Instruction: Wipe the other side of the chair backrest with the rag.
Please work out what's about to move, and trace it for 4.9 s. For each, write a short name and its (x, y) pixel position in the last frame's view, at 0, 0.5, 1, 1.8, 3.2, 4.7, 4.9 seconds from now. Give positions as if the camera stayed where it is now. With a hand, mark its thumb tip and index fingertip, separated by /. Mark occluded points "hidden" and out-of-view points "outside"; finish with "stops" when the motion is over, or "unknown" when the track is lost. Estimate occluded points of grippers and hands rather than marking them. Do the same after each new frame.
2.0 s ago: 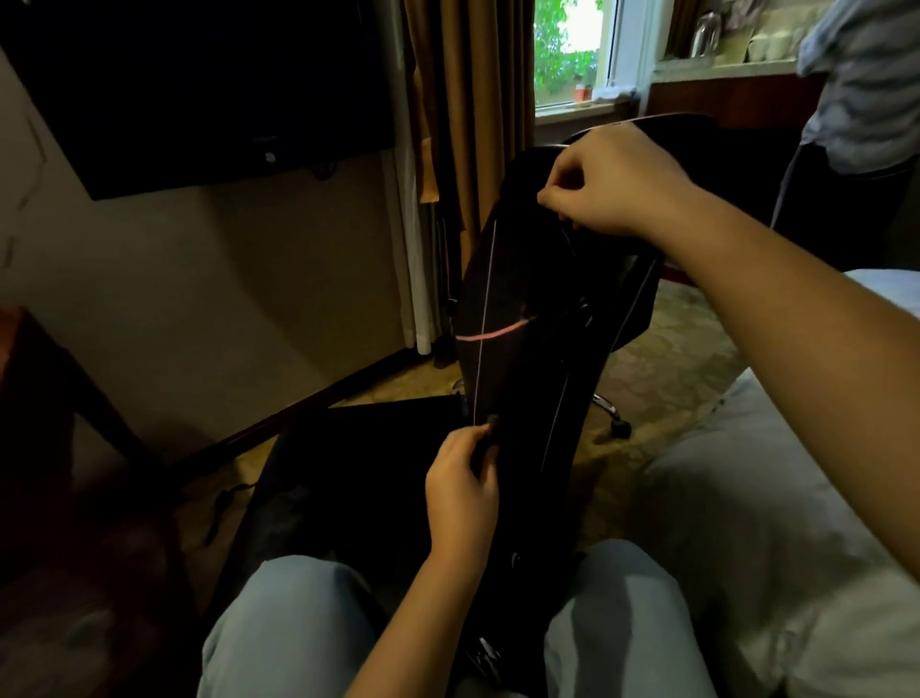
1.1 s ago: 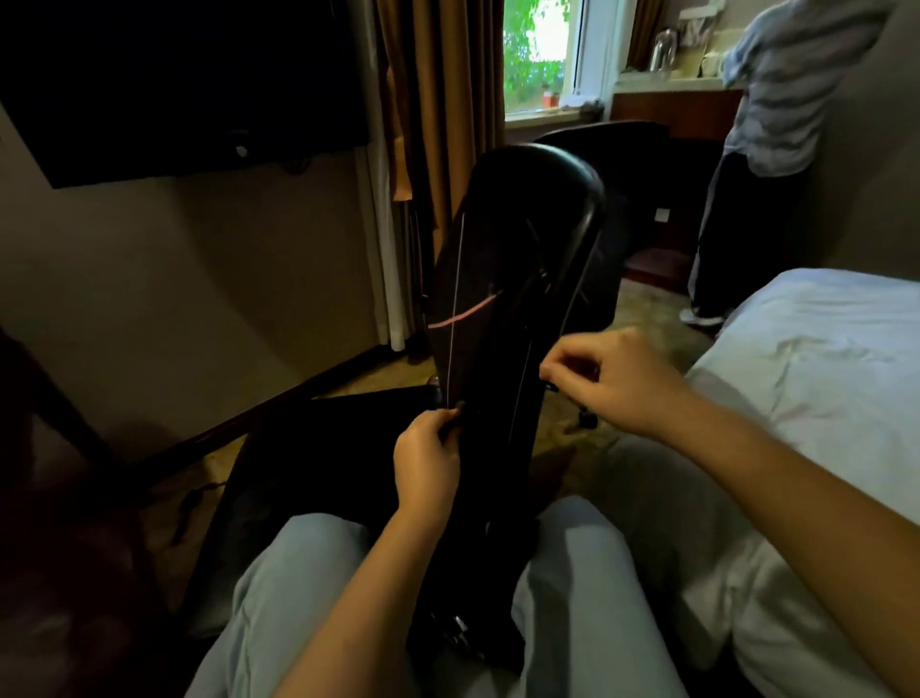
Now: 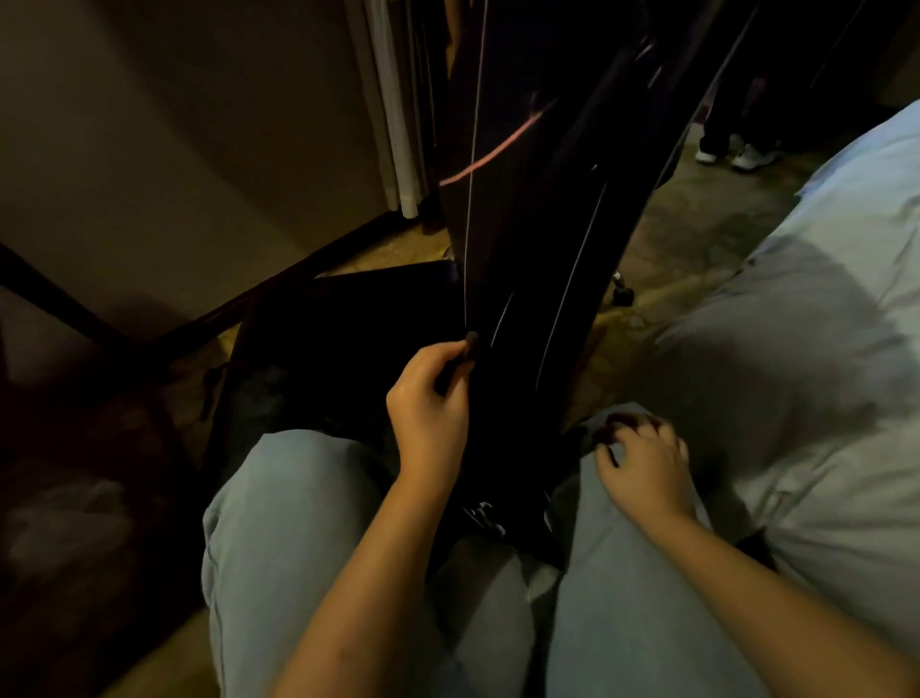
dark rag: (469, 350) (465, 366) (464, 375) (477, 405) (489, 418) (505, 440) (503, 426)
left hand: (460, 365)/(463, 344) (462, 381)/(463, 367) (455, 382)/(459, 365) (475, 410)/(478, 401) (491, 419)/(491, 412) (500, 437)/(506, 442) (505, 424)/(505, 420)
right hand: (603, 444)/(607, 434) (567, 443)/(572, 440) (619, 457)/(608, 462) (596, 450)/(591, 456) (601, 450)/(593, 457) stops

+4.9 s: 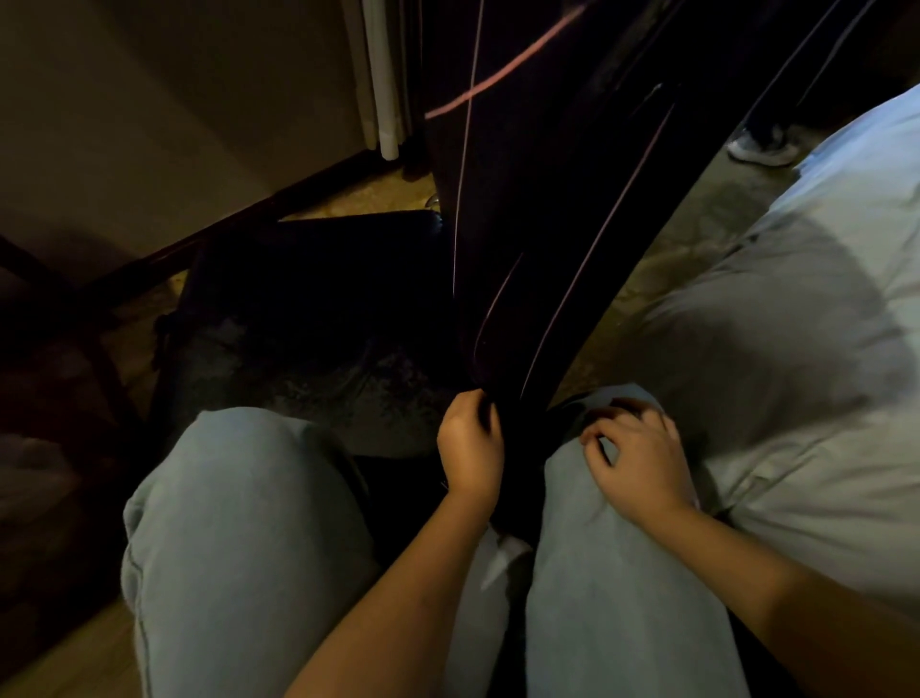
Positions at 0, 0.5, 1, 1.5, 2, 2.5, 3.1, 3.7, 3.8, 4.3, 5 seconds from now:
dark rag: (486, 404) (486, 416) (491, 409) (490, 426) (490, 432) (494, 426) (506, 429) (508, 432) (508, 432) (507, 446) (505, 441)
left hand: (488, 403)/(488, 398) (489, 449)/(493, 429) (494, 411)/(494, 402) (483, 437)/(488, 436) (488, 427)/(495, 437) (497, 429)/(494, 420) (502, 449)/(500, 427) (503, 451)/(504, 450) (504, 451)/(504, 452) (501, 458)/(511, 460) (502, 451)/(504, 428)

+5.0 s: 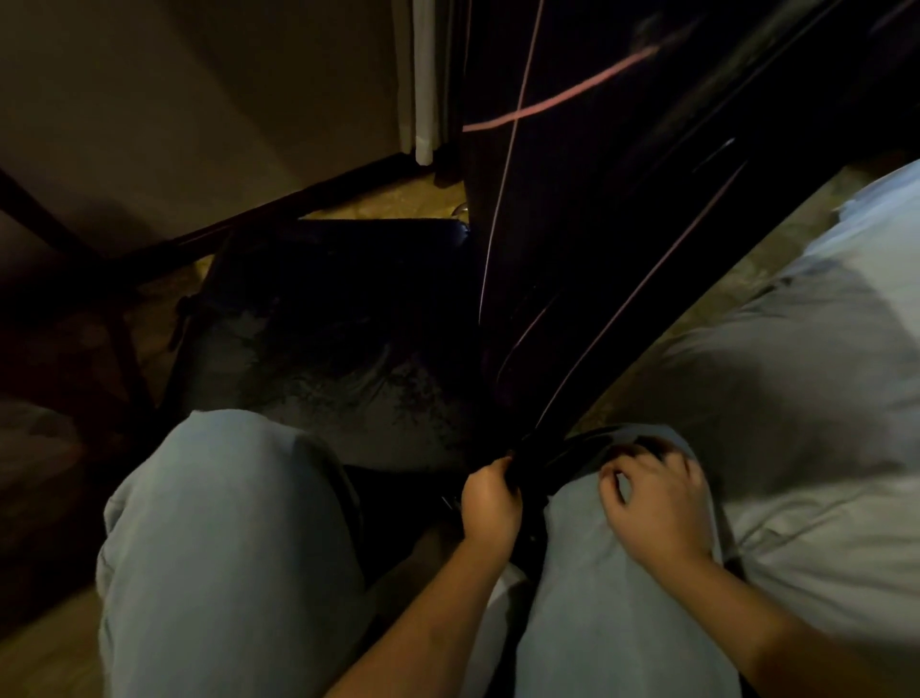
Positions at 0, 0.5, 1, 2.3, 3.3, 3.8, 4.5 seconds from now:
dark rag: (512, 466) (519, 445) (557, 400) (803, 113) (732, 72) (520, 307) (590, 224)
left hand: (508, 476)/(512, 453) (516, 456)/(517, 427) (561, 405)/(553, 369) (761, 187)/(779, 98) (722, 100)/(719, 66) (525, 322)/(517, 316) (589, 232)/(573, 231)
right hand: (610, 472)/(610, 480) (611, 474)/(610, 481) (608, 477)/(607, 461) (614, 476)/(610, 483) (615, 479)/(609, 482) (612, 480)/(607, 477) (611, 483)/(606, 491)

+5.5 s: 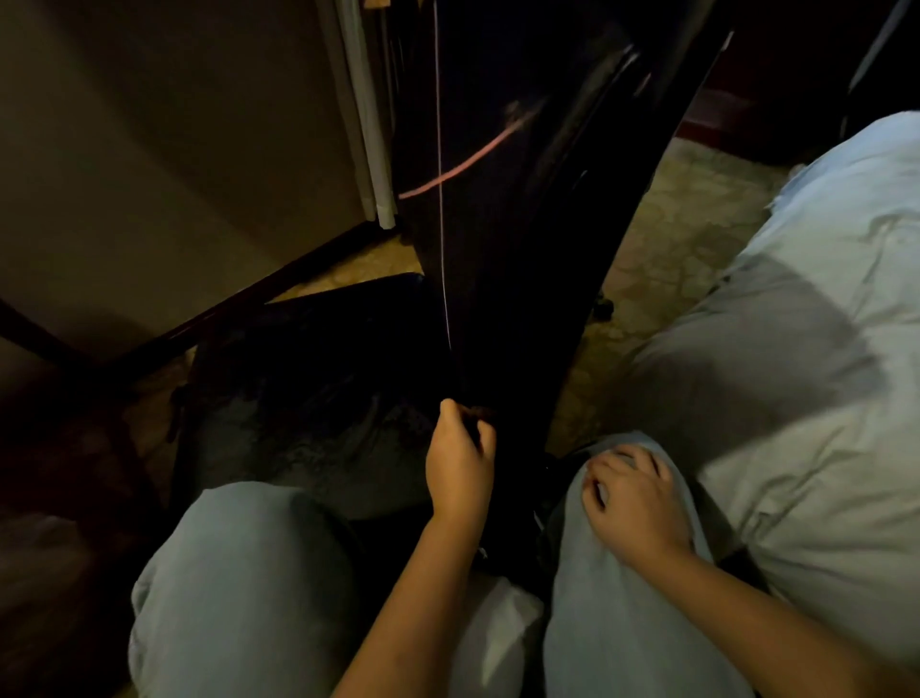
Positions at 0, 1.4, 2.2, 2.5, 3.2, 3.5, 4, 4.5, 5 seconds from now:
black leather office chair: (463, 299) (463, 299) (463, 299) (463, 299) (463, 299) (463, 299) (463, 299) (463, 299) (464, 325)
dark rag: (476, 420) (505, 284) (498, 367) (555, 285) (515, 397) (521, 404) (513, 436) (439, 367) (397, 400)
left hand: (479, 418)/(472, 426) (500, 293)/(488, 294) (504, 374)/(499, 366) (556, 303)/(548, 285) (522, 399)/(519, 408) (527, 410)/(526, 399) (518, 439)/(516, 432) (446, 368)/(448, 367) (398, 396)/(398, 398)
right hand: (591, 481)/(591, 484) (587, 485)/(588, 488) (591, 480)/(590, 470) (590, 477)/(587, 474) (590, 484)/(588, 470) (589, 484)/(588, 476) (589, 481)/(591, 479) (594, 486)/(586, 485) (564, 403)/(558, 410)

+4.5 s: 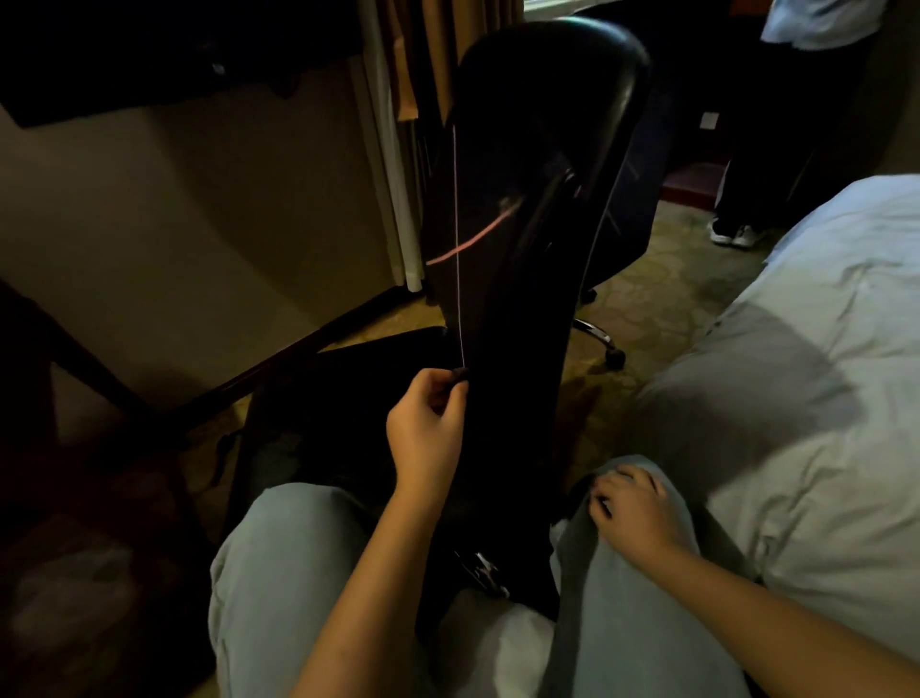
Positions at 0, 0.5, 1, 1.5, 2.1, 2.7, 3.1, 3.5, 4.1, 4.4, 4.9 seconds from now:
black leather office chair: (474, 343) (477, 358) (475, 361) (458, 339) (403, 310) (379, 259) (357, 195) (349, 183) (296, 190) (290, 182) (297, 186)
dark rag: (456, 383) (425, 404) (402, 419) (407, 402) (386, 364) (340, 206) (337, 77) (329, 75) (257, 98) (262, 99) (259, 78)
left hand: (461, 384)/(463, 382) (426, 401)/(426, 401) (402, 418)/(402, 415) (404, 400)/(405, 398) (376, 354)/(375, 351) (335, 206)/(336, 197) (327, 66)/(326, 57) (322, 44)/(317, 41) (230, 42)/(229, 52) (229, 42)/(224, 48) (252, 69)/(249, 73)
right hand: (594, 497)/(589, 499) (554, 412)/(552, 419) (544, 358)/(552, 379) (567, 314)/(563, 312) (521, 307)/(520, 280) (426, 152)/(422, 143) (408, 28)/(404, 25) (370, 48)/(393, 49) (292, 32)/(314, 46) (291, 26)/(313, 38) (282, 79)/(281, 57)

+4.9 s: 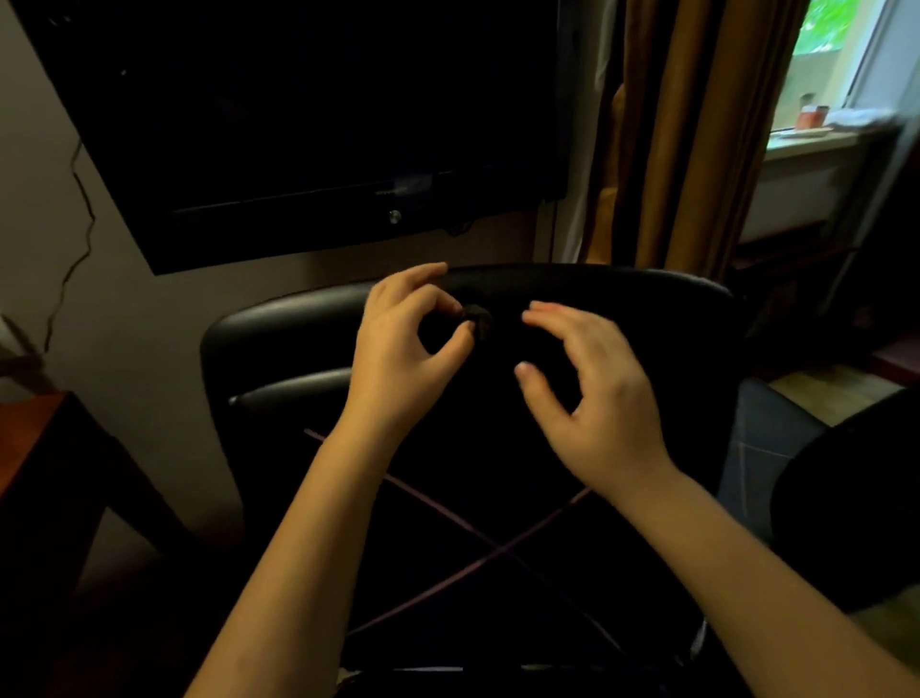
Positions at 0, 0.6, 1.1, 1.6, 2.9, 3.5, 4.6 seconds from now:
black leather office chair: (482, 504) (482, 504) (476, 484) (466, 483) (469, 476) (489, 471) (462, 479)
dark rag: (476, 331) (655, 419) (631, 388) (641, 383) (475, 372) (407, 357) (250, 432)
left hand: (470, 320)/(460, 317) (539, 377)/(537, 346) (523, 385)/(528, 346) (517, 387)/(524, 345) (405, 402)/(407, 356) (276, 400)/(247, 363) (191, 428)/(196, 395)
right hand: (525, 355)/(530, 308) (712, 373)/(689, 333) (621, 405)/(633, 369) (650, 385)/(655, 339) (500, 404)/(477, 362) (419, 384)/(410, 338) (258, 476)/(253, 456)

